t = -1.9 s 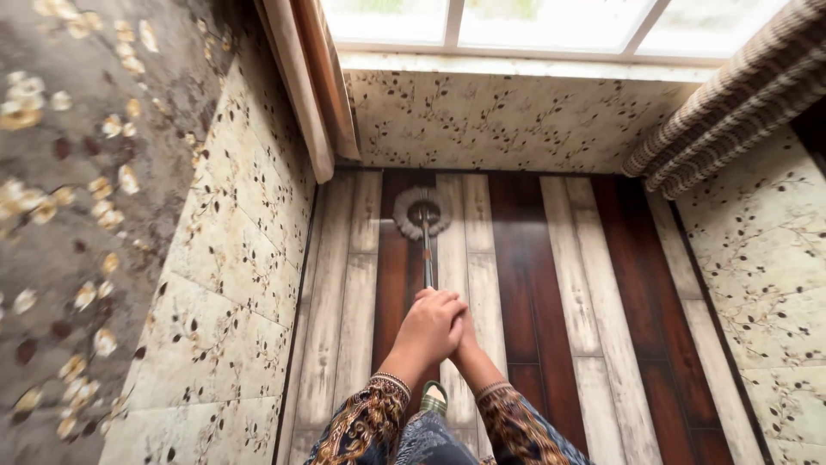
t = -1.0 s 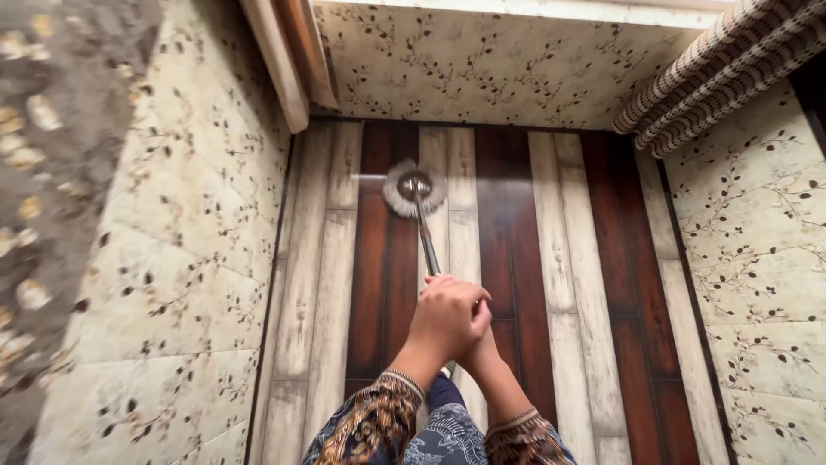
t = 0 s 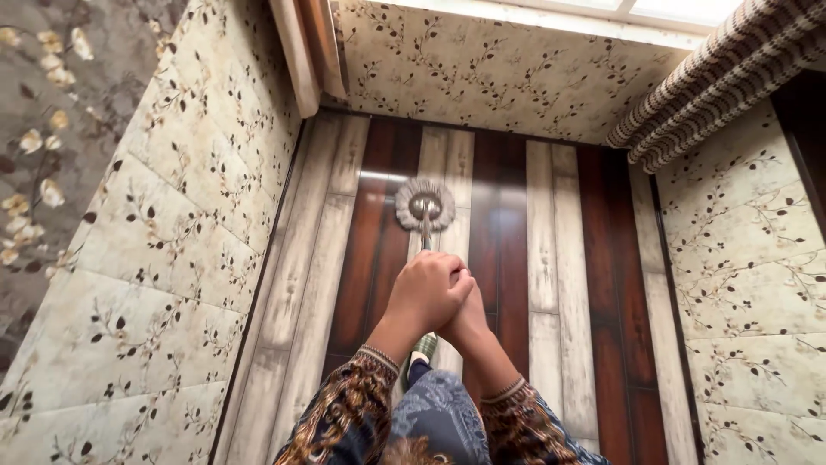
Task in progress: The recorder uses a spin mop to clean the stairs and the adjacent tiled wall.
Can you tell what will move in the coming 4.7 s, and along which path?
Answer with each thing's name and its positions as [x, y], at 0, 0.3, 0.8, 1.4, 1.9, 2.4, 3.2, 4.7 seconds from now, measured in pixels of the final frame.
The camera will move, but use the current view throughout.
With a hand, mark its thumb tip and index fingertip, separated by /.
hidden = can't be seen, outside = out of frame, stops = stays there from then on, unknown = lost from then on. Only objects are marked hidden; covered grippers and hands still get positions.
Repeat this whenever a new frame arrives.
spin mop with round head and metal handle: [426, 213] [425, 223] [449, 144] [465, 176] [476, 234] [491, 154] [511, 190] [525, 167]
left hand: [466, 273]/[459, 275] [470, 276]/[457, 283] [474, 235]/[472, 234] [509, 234]/[507, 229] [541, 294]/[526, 285] [555, 241]/[540, 234] [560, 265]/[549, 260] [566, 243]/[559, 246]
right hand: [422, 296]/[430, 289] [417, 299]/[422, 294] [438, 249]/[438, 229] [467, 251]/[471, 243] [468, 318]/[474, 289] [506, 252]/[501, 232] [491, 279]/[494, 267] [514, 269]/[521, 264]

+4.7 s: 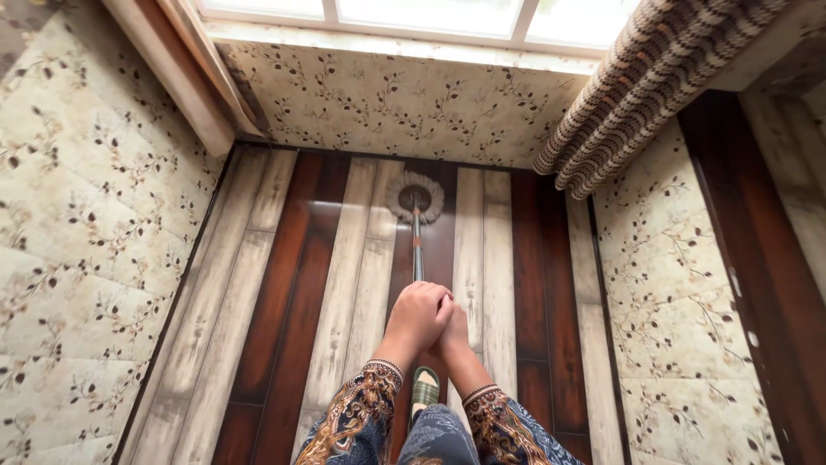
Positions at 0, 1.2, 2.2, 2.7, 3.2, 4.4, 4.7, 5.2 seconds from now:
spin mop with round head and metal handle: [416, 213] [442, 185] [457, 314] [480, 259] [484, 183] [514, 284] [516, 218] [502, 189]
left hand: [448, 299]/[445, 301] [473, 276]/[474, 272] [505, 366]/[498, 364] [518, 327]/[513, 331] [520, 271]/[519, 274] [568, 342]/[570, 342] [579, 283]/[579, 285] [539, 282]/[537, 283]
right hand: [418, 320]/[427, 314] [444, 298]/[447, 281] [456, 380]/[469, 364] [469, 345]/[482, 326] [479, 299]/[484, 286] [501, 359]/[512, 343] [513, 304]/[521, 290] [494, 306]/[497, 299]

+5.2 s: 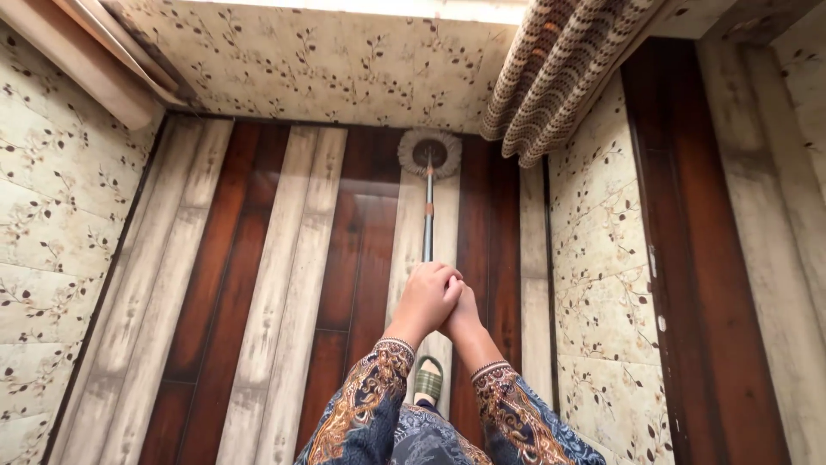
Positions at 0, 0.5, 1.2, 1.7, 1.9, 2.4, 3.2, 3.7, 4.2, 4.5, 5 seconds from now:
spin mop with round head and metal handle: [430, 173] [431, 304] [454, 251] [471, 164] [472, 166] [473, 260] [491, 273] [514, 175] [516, 199] [520, 282] [513, 369]
left hand: [455, 279]/[457, 280] [484, 380]/[478, 374] [496, 335]/[491, 336] [509, 261]/[506, 266] [510, 264]/[506, 266] [512, 342]/[508, 341] [539, 376]/[539, 378] [541, 297]/[543, 292] [541, 311]/[540, 305] [549, 386]/[545, 380] outside
right hand: [428, 298]/[433, 290] [442, 367]/[457, 350] [453, 333]/[462, 323] [473, 274]/[476, 261] [472, 280]/[475, 272] [466, 337]/[474, 320] [482, 358]/[489, 345] [494, 297]/[493, 273] [485, 310]/[494, 299] [483, 362]/[493, 347] [502, 432]/[516, 406]

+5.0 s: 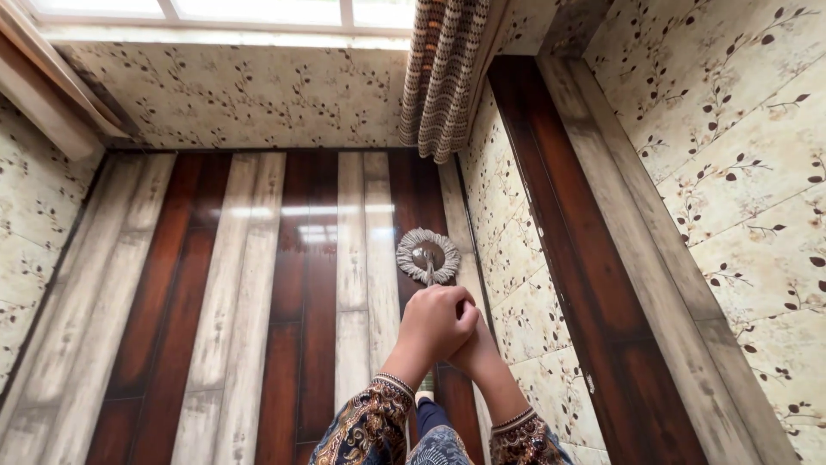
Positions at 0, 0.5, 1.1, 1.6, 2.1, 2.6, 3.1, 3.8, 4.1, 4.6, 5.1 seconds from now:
spin mop with round head and metal handle: [429, 260] [440, 202] [442, 153] [434, 186] [420, 317] [439, 276] [443, 205] [398, 295] [378, 302] [404, 203] [398, 196]
left hand: [470, 305]/[466, 309] [506, 263]/[498, 267] [486, 222]/[482, 202] [476, 252]/[473, 232] [489, 336]/[499, 337] [484, 336]/[494, 329] [462, 325]/[471, 310] [447, 357]/[451, 357] [452, 405]/[436, 407] [441, 308]/[443, 287] [418, 292]/[419, 276]
right hand: [435, 333]/[443, 310] [463, 295]/[470, 277] [469, 219]/[459, 211] [457, 249]/[451, 241] [444, 339]/[452, 321] [453, 340]/[450, 329] [434, 325]/[431, 309] [409, 369]/[415, 346] [440, 382]/[413, 362] [426, 293]/[411, 282] [413, 267]/[402, 268]

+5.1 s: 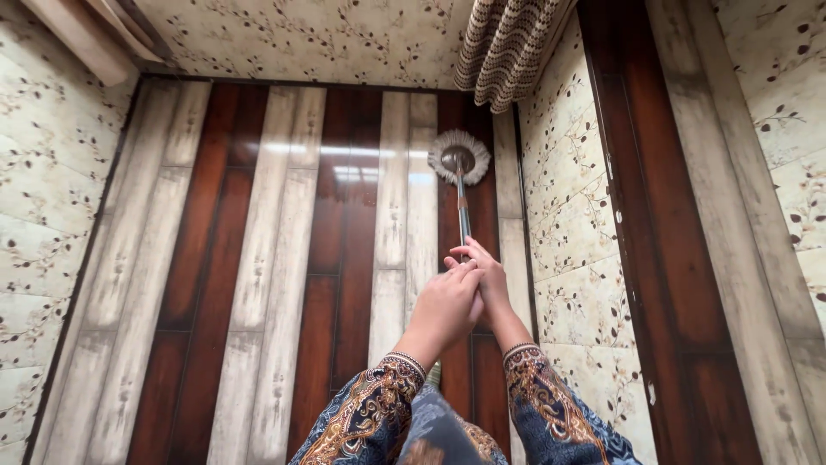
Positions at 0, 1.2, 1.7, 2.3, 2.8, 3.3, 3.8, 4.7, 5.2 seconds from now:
spin mop with round head and metal handle: [460, 173] [428, 200] [423, 183] [352, 341] [384, 210] [385, 182] [336, 303] [341, 212] [344, 176]
left hand: [476, 294]/[479, 274] [485, 331]/[484, 321] [458, 299]/[456, 265] [443, 455]/[433, 450] [426, 346]/[425, 312] [405, 294]/[412, 268] [352, 364]/[365, 354] [384, 324]/[384, 306] [361, 297]/[362, 270]
right hand: [469, 255]/[455, 254] [439, 308]/[442, 294] [443, 261]/[437, 244] [380, 380]/[373, 378] [382, 309]/[381, 306] [372, 272]/[374, 256] [332, 346]/[338, 326] [353, 301]/[350, 284] [360, 262]/[349, 258]

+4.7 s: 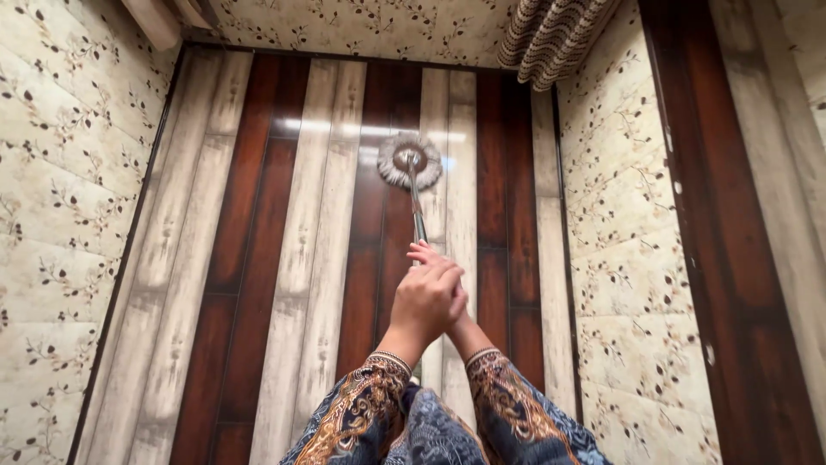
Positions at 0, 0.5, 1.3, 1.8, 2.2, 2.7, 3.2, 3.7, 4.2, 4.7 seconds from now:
spin mop with round head and metal handle: [413, 176] [410, 140] [363, 247] [375, 132] [351, 152] [260, 285] [292, 208] [327, 144] [221, 289] [259, 253]
left hand: [459, 288]/[458, 271] [429, 262]/[429, 236] [422, 388]/[428, 394] [402, 266]/[402, 236] [371, 270]/[373, 239] [281, 403]/[301, 390] [317, 337]/[330, 319] [324, 299]/[343, 270] [242, 405]/[259, 393] [250, 416]/[258, 421]
right hand: [416, 267]/[412, 250] [419, 230]/[404, 227] [389, 324]/[390, 316] [392, 235]/[388, 221] [357, 243]/[365, 229] [324, 359]/[328, 334] [331, 290]/[323, 282] [317, 272]/[323, 246] [274, 339]/[268, 326] [316, 326]/[316, 318]

